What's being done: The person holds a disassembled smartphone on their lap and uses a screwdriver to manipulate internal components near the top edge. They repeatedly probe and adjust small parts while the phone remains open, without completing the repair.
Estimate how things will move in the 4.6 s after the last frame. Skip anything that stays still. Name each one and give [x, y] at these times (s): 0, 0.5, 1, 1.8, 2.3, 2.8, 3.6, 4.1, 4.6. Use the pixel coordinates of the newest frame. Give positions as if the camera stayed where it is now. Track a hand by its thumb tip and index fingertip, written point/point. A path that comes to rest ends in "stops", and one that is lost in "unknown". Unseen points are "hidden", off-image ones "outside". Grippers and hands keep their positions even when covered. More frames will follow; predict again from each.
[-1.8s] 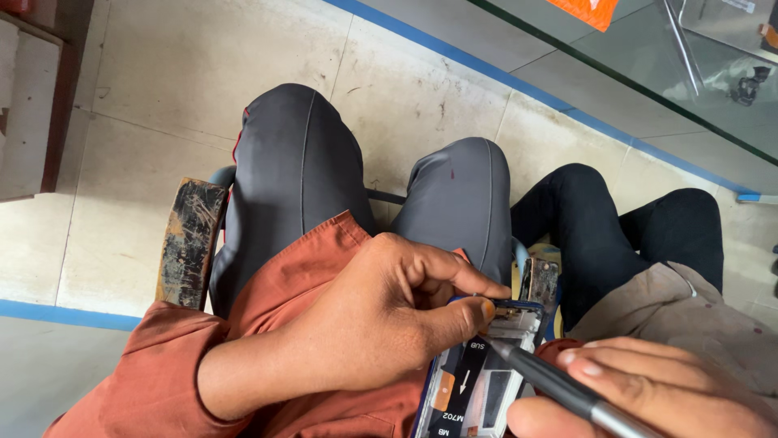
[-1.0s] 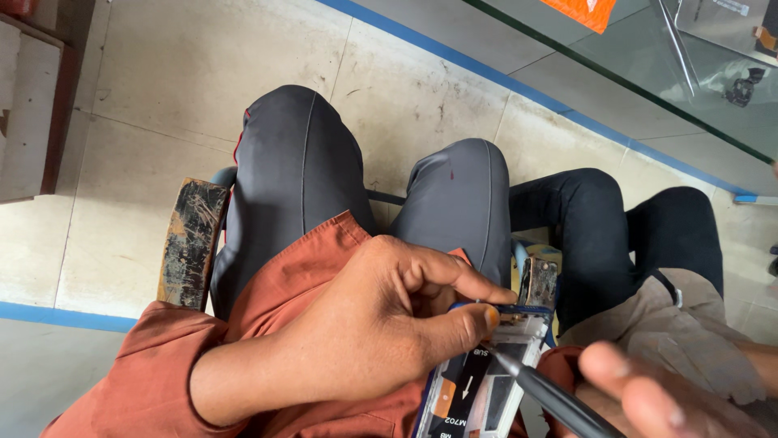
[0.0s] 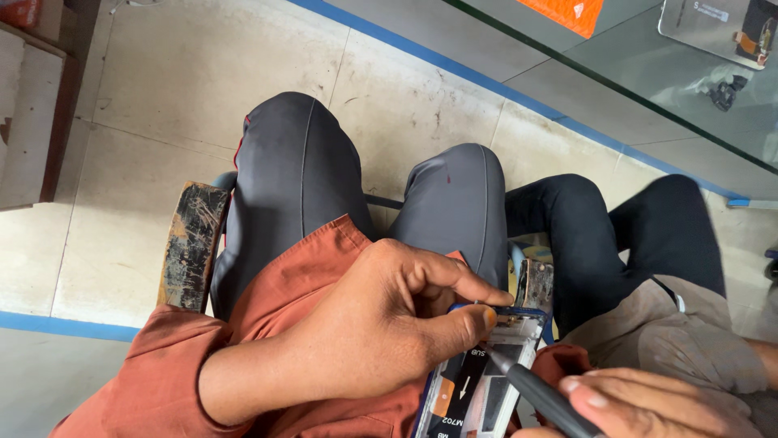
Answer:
open blue-framed smartphone: [479, 391] [482, 392] [489, 390] [480, 386] [484, 388] [487, 391] [480, 371] [491, 361] [489, 347]
black and silver screwdriver: [571, 421] [551, 411] [542, 402] [537, 418] [538, 404] [589, 424] [575, 410] [603, 366] [632, 360]
left hand: [491, 323]/[512, 320] [493, 324]/[516, 322] [497, 325]/[516, 320] [494, 330]/[513, 322] [496, 330]/[515, 324] [499, 335]/[521, 324] outside/[477, 277] [448, 437]/[482, 290] [430, 292]/[500, 252]
right hand: [595, 437]/[573, 376] outside/[579, 380] outside/[552, 391] [583, 428]/[563, 401] [577, 437]/[563, 401] outside/[588, 388] [561, 414]/[567, 355] [534, 353]/[568, 326] [558, 330]/[593, 286]

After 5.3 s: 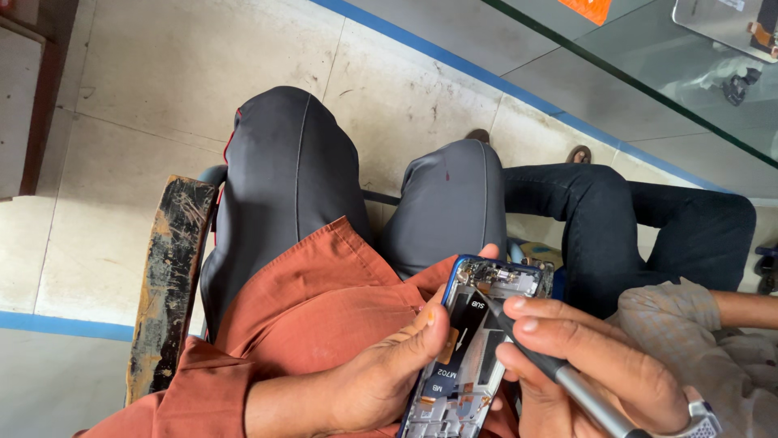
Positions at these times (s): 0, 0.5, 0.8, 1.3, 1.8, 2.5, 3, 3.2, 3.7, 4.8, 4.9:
black and silver screwdriver: [564, 374] [575, 383] [576, 373] [579, 387] [598, 386] [570, 382] [597, 380] [583, 371] [566, 385] [614, 355] [619, 359]
left hand: [437, 308]/[488, 259] [443, 323]/[493, 265] [447, 323]/[490, 264] [453, 329]/[497, 267] [452, 333]/[497, 273] [451, 331]/[492, 266] [454, 334]/[496, 270] [452, 331]/[491, 268] [437, 309]/[496, 264] [429, 309]/[494, 266] [430, 312]/[495, 270]
right hand: [517, 329]/[559, 305] [530, 395]/[520, 318] [529, 339]/[583, 311] [538, 387]/[547, 342] [536, 365]/[549, 309] [508, 357]/[517, 308] [539, 373]/[553, 313] [544, 359]/[553, 305] [534, 381]/[540, 341] [552, 351]/[581, 308] [552, 349]/[595, 319]

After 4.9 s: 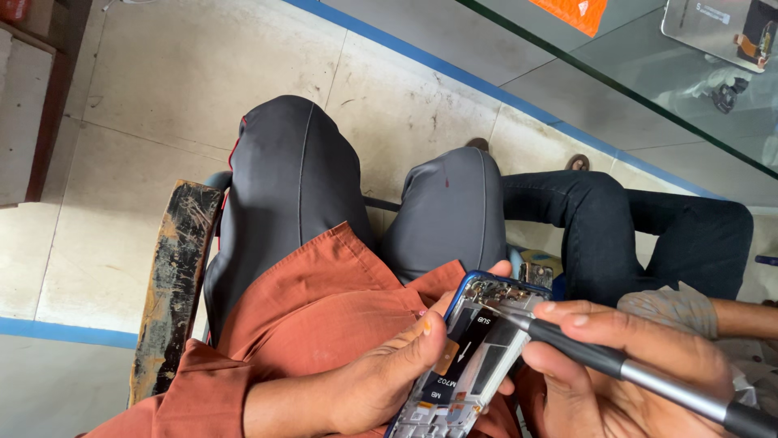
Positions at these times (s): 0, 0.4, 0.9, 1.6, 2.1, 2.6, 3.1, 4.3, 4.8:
open blue-framed smartphone: [468, 361] [472, 363] [473, 363] [476, 358] [456, 360] [453, 353] [453, 353] [464, 345] [468, 345]
black and silver screwdriver: [620, 365] [653, 378] [650, 354] [641, 298] [582, 271] [588, 273] [595, 276] [681, 69] [668, 53]
left hand: [434, 316]/[497, 276] [430, 309]/[501, 280] [435, 310]/[497, 272] [459, 338]/[477, 263] [449, 320]/[466, 303] [469, 353]/[482, 322] [461, 327]/[475, 313] [441, 304]/[447, 308] [448, 306]/[452, 311]
right hand: [554, 355]/[596, 325] [556, 360]/[588, 293] [611, 346]/[651, 309] [621, 324]/[712, 261] [588, 298]/[629, 227] [580, 294]/[648, 227] [562, 288]/[673, 241] [689, 66]/[733, 75] [653, 71]/[701, 35]

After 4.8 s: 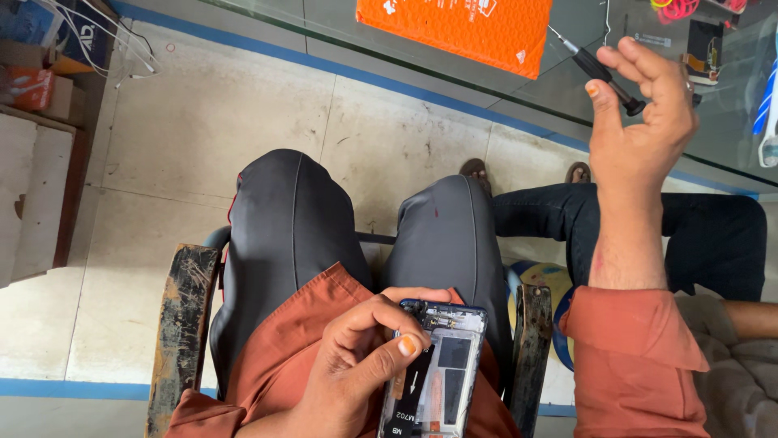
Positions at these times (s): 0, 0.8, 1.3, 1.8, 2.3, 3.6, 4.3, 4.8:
open blue-framed smartphone: [433, 377] [446, 387] [467, 396] [470, 399] [471, 403] [455, 404] [455, 415] [460, 412]
black and silver screwdriver: [597, 72] [543, 288] [549, 348] [553, 370] outside [504, 419] [547, 417] [555, 430]
left hand: [411, 341]/[416, 345] [424, 359]/[431, 362] [420, 323]/[423, 332] [444, 280]/[454, 291] [452, 290]/[463, 303] [435, 294]/[446, 306] [435, 308]/[451, 319] [441, 310]/[458, 318]
right hand: [589, 87]/[620, 54] [534, 300]/[517, 265] [508, 343]/[499, 346] [500, 349]/[499, 358] [479, 383]/[506, 366] [441, 383]/[470, 359] [473, 378]/[487, 367] [475, 377]/[495, 372]

